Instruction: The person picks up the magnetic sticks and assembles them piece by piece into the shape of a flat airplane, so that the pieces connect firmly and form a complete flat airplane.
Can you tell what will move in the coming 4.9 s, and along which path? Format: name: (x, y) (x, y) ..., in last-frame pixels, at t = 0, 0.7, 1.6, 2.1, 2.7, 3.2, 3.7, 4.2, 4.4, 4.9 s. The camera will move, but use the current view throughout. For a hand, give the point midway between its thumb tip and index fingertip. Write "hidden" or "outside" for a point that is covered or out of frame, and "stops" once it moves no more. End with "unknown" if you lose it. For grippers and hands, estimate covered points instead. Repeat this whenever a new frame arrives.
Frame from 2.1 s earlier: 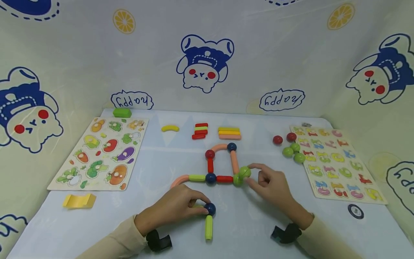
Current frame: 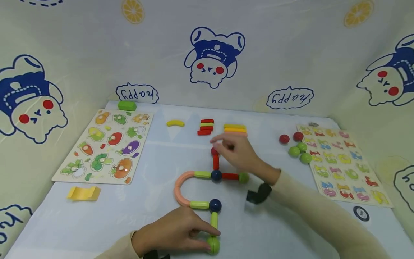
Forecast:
yellow curved magnetic stick: (175, 123) (174, 123) (229, 187) (244, 215) (236, 250) (234, 258) stops
left hand: (213, 246) (211, 247) (214, 246) (214, 246) (215, 246) (215, 246) (221, 255) outside stops
right hand: (210, 146) (181, 124) (234, 187) (252, 216) (239, 249) outside outside (249, 224) (282, 180) (308, 156)

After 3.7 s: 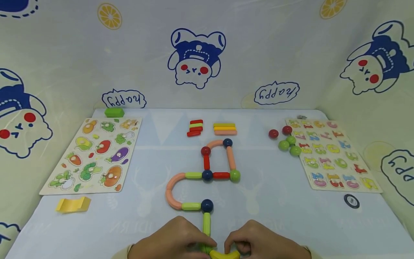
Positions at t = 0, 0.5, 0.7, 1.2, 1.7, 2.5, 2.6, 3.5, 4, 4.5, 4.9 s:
green magnetic ball: (295, 151) (295, 151) (295, 151) (295, 151) (297, 157) (248, 240) (249, 247) (242, 248) stops
right hand: outside (240, 221) (271, 175) (296, 150) (298, 158) (250, 238) (250, 245) (243, 248) (245, 248) (247, 231) (244, 150)

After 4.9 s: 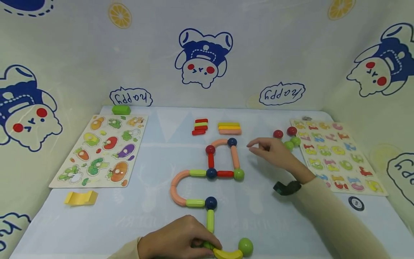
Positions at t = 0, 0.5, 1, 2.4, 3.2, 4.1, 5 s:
long pink magnetic stick: (230, 132) (229, 132) (237, 136) (257, 185) (245, 215) (248, 224) (244, 219)
left hand: (217, 254) (216, 252) (216, 253) (246, 252) stops
right hand: (249, 149) (236, 132) (244, 138) (252, 181) (238, 209) (245, 225) (243, 215)

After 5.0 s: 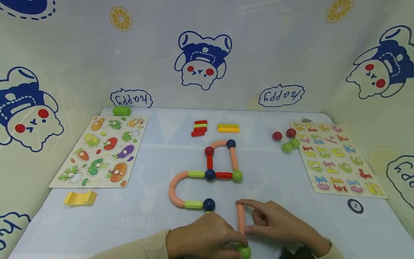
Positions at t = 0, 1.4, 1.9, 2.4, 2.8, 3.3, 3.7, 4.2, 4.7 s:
green magnetic ball: (287, 147) (287, 148) (287, 148) (279, 158) (251, 180) (240, 193) (239, 195) (238, 199) (238, 199)
left hand: (244, 253) (243, 256) (243, 257) (243, 257) (244, 257) (244, 257) (243, 256) (241, 255) (222, 197)
right hand: (240, 216) (291, 147) (286, 147) (279, 159) (252, 180) (241, 194) (239, 196) (237, 199) (237, 199)

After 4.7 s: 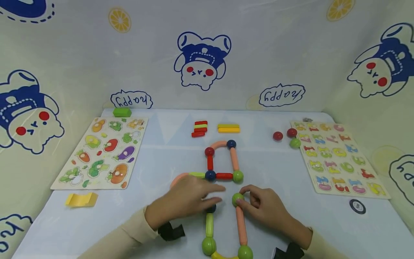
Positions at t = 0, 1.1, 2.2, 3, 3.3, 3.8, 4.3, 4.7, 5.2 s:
short red magnetic stick: (198, 135) (197, 137) (227, 200) (227, 204) stops
left hand: (222, 198) (191, 140) (220, 203) (218, 212) (218, 212) (218, 212) (217, 209) (207, 205) (185, 206)

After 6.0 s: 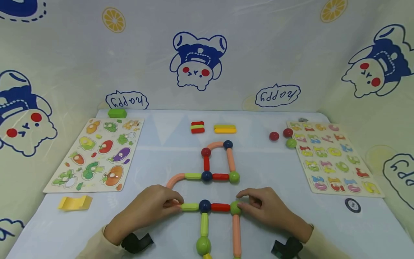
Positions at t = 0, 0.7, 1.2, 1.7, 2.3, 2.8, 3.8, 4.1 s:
long orange-yellow magnetic stick: (225, 131) (225, 131) (228, 131) (241, 145) (256, 175) (256, 179) stops
left hand: (182, 209) (239, 212) stops
right hand: (238, 202) (238, 136) (233, 133) (249, 147) (265, 179) (262, 183) (261, 181) (262, 177)

